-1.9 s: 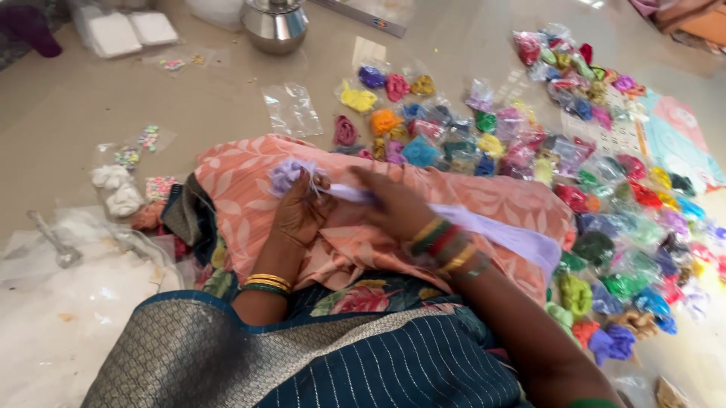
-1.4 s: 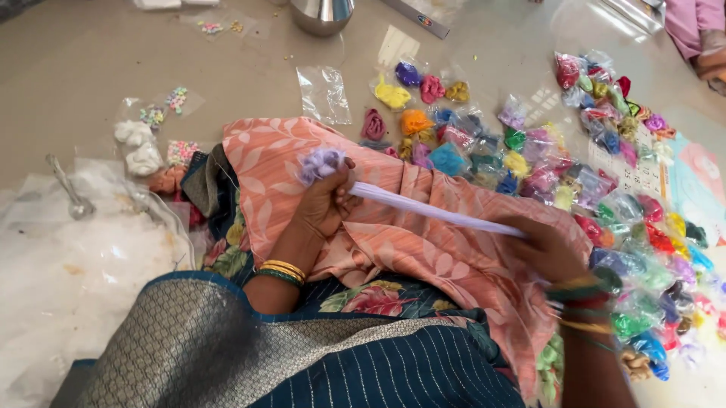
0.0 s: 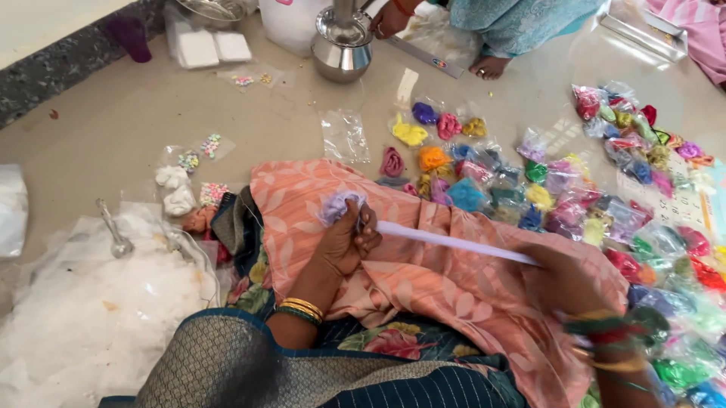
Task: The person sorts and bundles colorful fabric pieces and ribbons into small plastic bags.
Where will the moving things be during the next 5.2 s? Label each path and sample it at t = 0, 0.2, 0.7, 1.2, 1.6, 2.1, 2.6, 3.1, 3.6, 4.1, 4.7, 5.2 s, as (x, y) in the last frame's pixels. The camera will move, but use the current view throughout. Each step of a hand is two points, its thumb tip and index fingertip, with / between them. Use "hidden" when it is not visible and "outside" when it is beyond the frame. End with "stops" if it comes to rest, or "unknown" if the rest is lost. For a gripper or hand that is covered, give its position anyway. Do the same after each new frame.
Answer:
lavender thread skein: (454, 243) (480, 261) (488, 259) (441, 221) (480, 262) (467, 251) (447, 226) (478, 263) (495, 262) (483, 240) (487, 255) (433, 224)
left hand: (347, 200)/(362, 219) (349, 199)/(363, 217) (355, 191)/(377, 200) (335, 189)/(360, 196) (347, 194)/(367, 203) (378, 209)/(379, 197) (351, 191)/(364, 191) (360, 195)/(368, 192) (370, 204)/(371, 195) (363, 197)/(364, 197) (381, 205)/(381, 196) (371, 207)/(370, 199)
right hand: (523, 270)/(518, 256) (641, 323)/(627, 305) (583, 279)/(586, 251) (460, 231)/(451, 215) (663, 341)/(655, 321) (516, 252)/(531, 210) (468, 244)/(460, 213) (651, 362)/(644, 336) (405, 232)/(406, 176) (637, 288)/(615, 267) (573, 274)/(579, 237) (445, 237)/(438, 216)

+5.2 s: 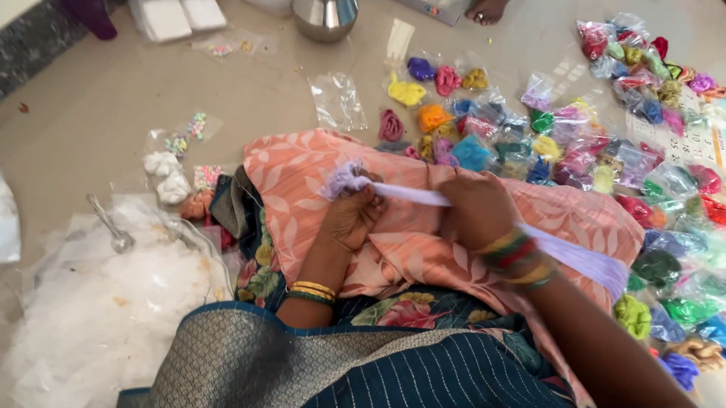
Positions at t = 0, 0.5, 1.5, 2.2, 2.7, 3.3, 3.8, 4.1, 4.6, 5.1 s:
lavender thread skein: (437, 198) (495, 223) (449, 189) (488, 217) (489, 214) (471, 219) (475, 215) (497, 220) (498, 222) (484, 215)
left hand: (369, 188)/(368, 179) (366, 182)/(370, 176) (353, 180)/(358, 178) (370, 180)/(372, 173) (369, 181)/(370, 176) (359, 181)/(362, 180) (372, 180)/(377, 178) (367, 183)/(369, 180) (361, 180)/(365, 180) (371, 178)/(376, 177)
right hand: (450, 211)/(441, 190) (665, 292)/(666, 275) (491, 195)/(485, 174) (654, 280)/(683, 250) (421, 200)/(402, 167) (641, 297)/(639, 280) (467, 239)/(479, 168) (423, 214)/(406, 176) (696, 282)/(690, 254) (501, 209)/(523, 166)

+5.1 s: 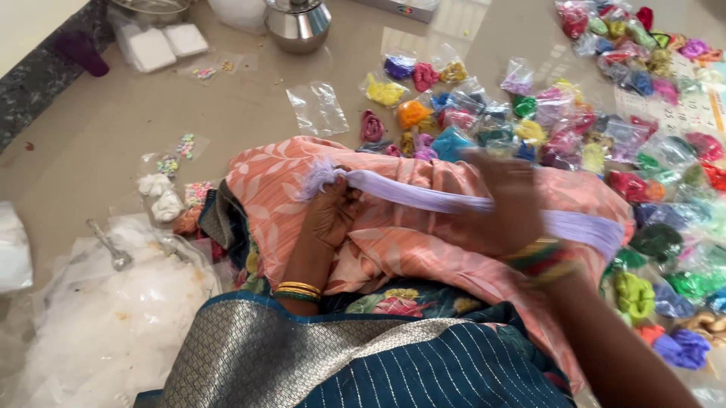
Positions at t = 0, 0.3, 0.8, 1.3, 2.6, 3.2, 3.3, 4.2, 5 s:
lavender thread skein: (454, 204) (448, 206) (461, 218) (462, 209) (438, 216) (436, 195) (452, 208) stops
left hand: (339, 176)/(344, 175) (334, 180)/(340, 180) (334, 186)/(337, 184) (331, 181)/(337, 177) (327, 190)/(335, 182) (312, 181)/(321, 175) (313, 180)/(320, 175) (323, 189)/(324, 186) (327, 188)/(327, 182)
right hand: (463, 196)/(480, 152) (370, 183)/(352, 156) (625, 240)/(633, 223) (527, 202)/(541, 163) (494, 168)/(489, 159) (567, 210)/(551, 195) (620, 227)/(600, 214) (385, 185)/(366, 154) (591, 218)/(599, 196)

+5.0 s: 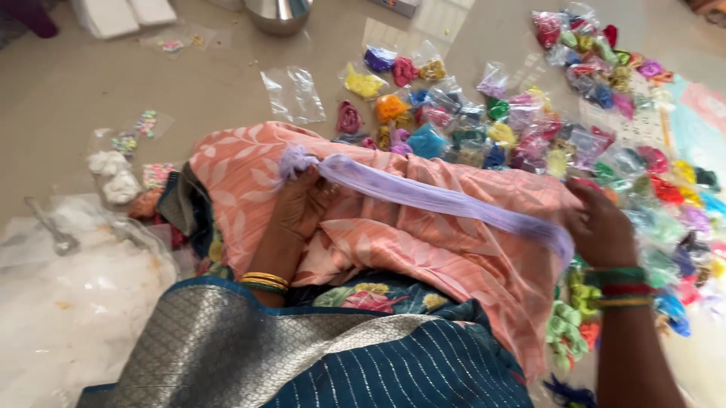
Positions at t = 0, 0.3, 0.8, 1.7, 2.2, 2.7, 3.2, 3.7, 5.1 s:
lavender thread skein: (437, 199) (443, 200) (436, 205) (434, 210) (442, 207) (430, 206) (423, 179) (439, 201) (417, 193)
left hand: (312, 168)/(312, 162) (314, 173)/(314, 169) (299, 166)/(303, 165) (312, 169)/(309, 164) (309, 166)/(308, 163) (311, 168)/(312, 162) (302, 171)/(304, 164) (308, 168)/(311, 161) (278, 144)/(278, 142)
right hand: (564, 213)/(572, 193) (369, 203)/(359, 172) (593, 251)/(582, 233) (365, 185)/(346, 157) (596, 254)/(595, 239) (533, 193)/(532, 165) (445, 184)/(439, 167) (598, 280)/(596, 252) (634, 292)/(609, 280)

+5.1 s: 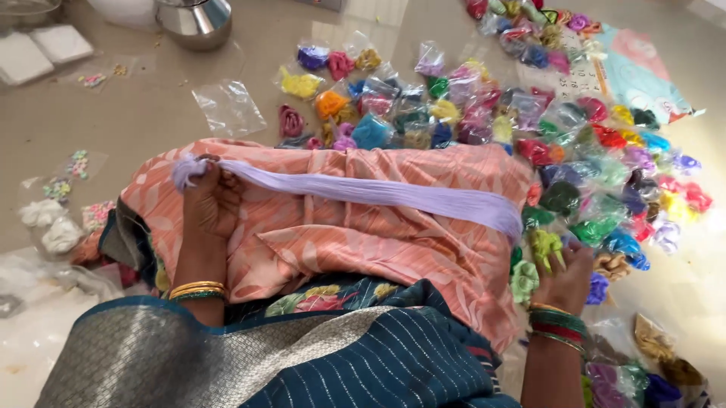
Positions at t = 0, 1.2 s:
left hand: (209, 164)/(211, 162) (184, 159)/(196, 163)
right hand: (586, 252)/(563, 245) (580, 228)/(540, 210)

